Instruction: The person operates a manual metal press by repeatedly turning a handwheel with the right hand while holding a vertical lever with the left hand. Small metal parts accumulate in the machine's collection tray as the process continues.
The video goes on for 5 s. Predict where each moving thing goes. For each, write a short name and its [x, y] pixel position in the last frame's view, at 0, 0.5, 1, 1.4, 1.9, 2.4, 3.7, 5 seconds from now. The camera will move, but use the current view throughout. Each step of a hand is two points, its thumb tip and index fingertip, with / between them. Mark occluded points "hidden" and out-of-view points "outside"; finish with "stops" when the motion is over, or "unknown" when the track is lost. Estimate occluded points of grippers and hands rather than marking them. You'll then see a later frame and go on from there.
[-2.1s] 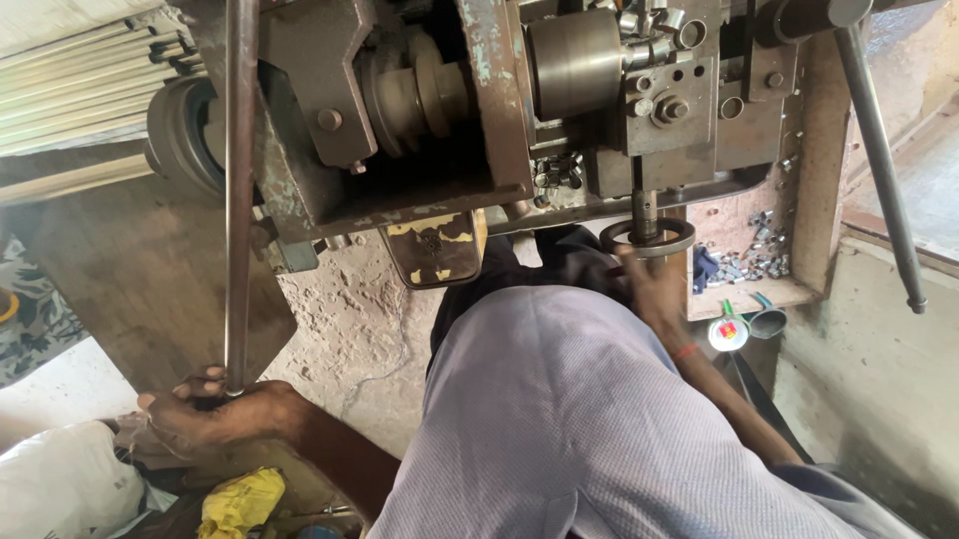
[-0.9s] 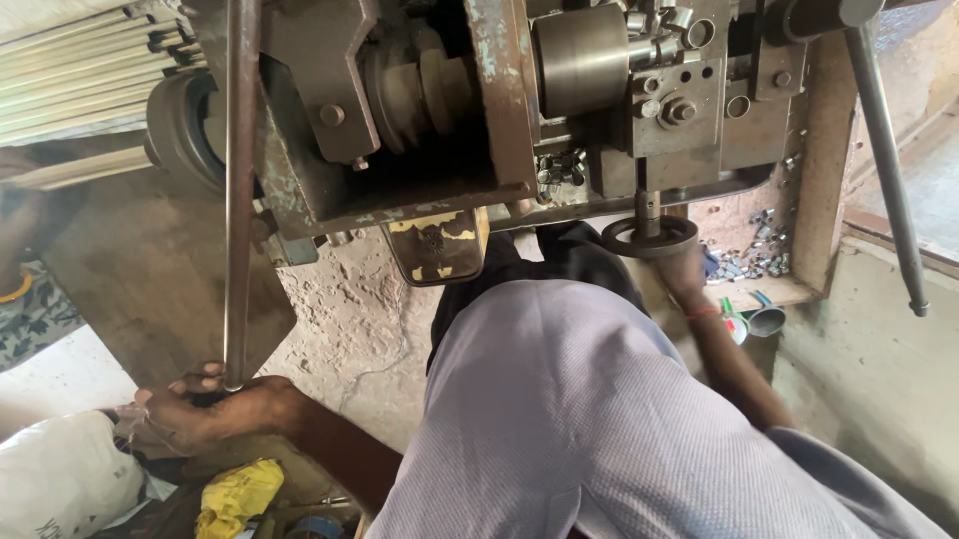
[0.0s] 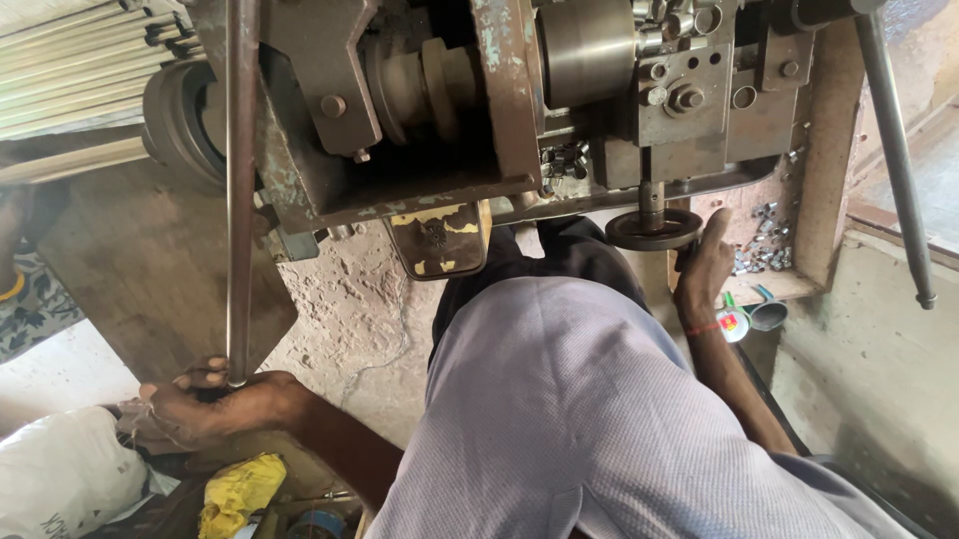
left hand: [153, 395]/[197, 380] [170, 388]/[149, 386] [179, 383]/[167, 372] [155, 393]/[172, 375] [192, 375]/[175, 381] [199, 370]/[156, 383] [180, 380]/[208, 382] [146, 381]/[187, 374]
right hand: [729, 215]/[683, 235] [675, 250]/[655, 251] [616, 246]/[606, 233] [620, 243]/[620, 233] [731, 214]/[674, 227] [673, 233]/[660, 237] [619, 245]/[627, 231] [679, 234]/[668, 237]

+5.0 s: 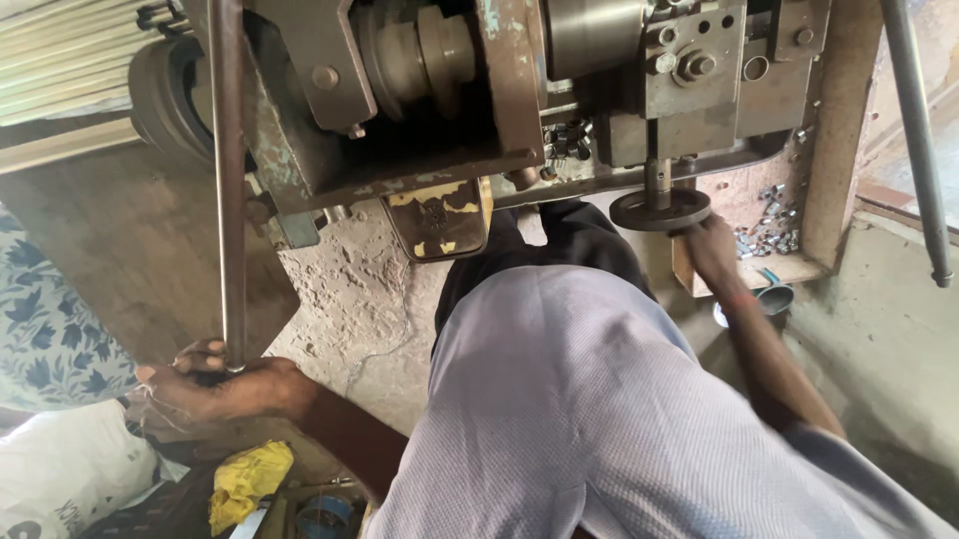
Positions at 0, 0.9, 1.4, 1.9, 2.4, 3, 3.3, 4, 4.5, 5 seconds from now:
metal handwheel: [659, 208] [624, 196] [622, 250] stops
long steel lever: [231, 183] [241, 179] [249, 217] [279, 210] [297, 222] [283, 226] [288, 227] [284, 223] [268, 213] [249, 189]
left hand: [145, 373]/[187, 366] [266, 323]/[249, 301] [290, 316]/[270, 294] [304, 291]/[289, 272] [319, 295]/[303, 276] [317, 312]/[298, 295] [320, 311]/[303, 297] [319, 312]/[302, 298] [316, 318]/[293, 304] [301, 315]/[284, 300]
right hand: [687, 220]/[676, 223] [651, 217]/[658, 201] [651, 61]/outside outside outside outside outside outside outside outside

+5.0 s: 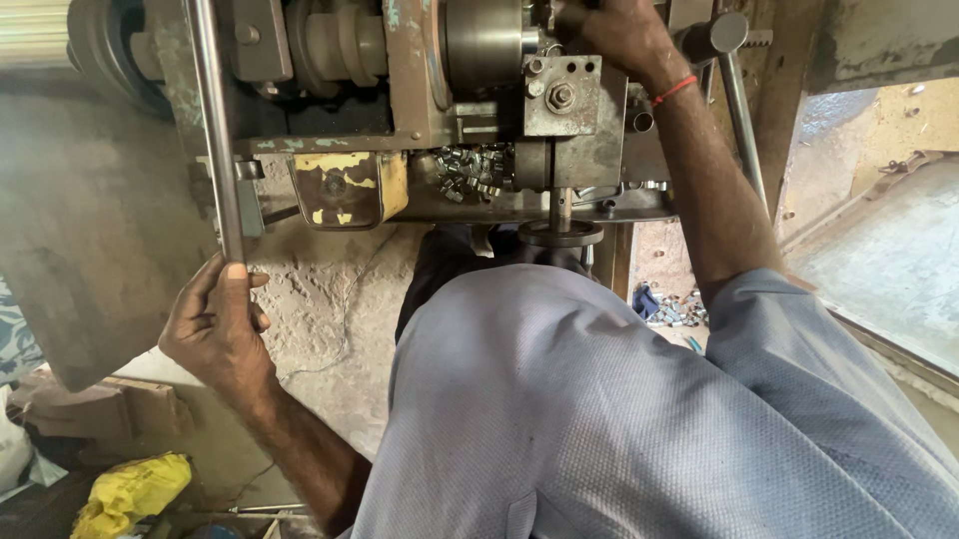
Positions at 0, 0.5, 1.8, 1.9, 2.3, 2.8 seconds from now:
long steel lever: [216, 135] [221, 142] [219, 151] [227, 162] [230, 180] [204, 182]
left hand: [236, 267]/[223, 254] [234, 269]/[220, 253] [234, 267]/[218, 251] [239, 268]/[220, 253] [243, 268]/[227, 255] [226, 298]/[217, 288]
right hand: [561, 12]/[566, 16] [585, 3]/[601, 12] [578, 15]/[578, 10] [595, 14]/[589, 13] outside outside

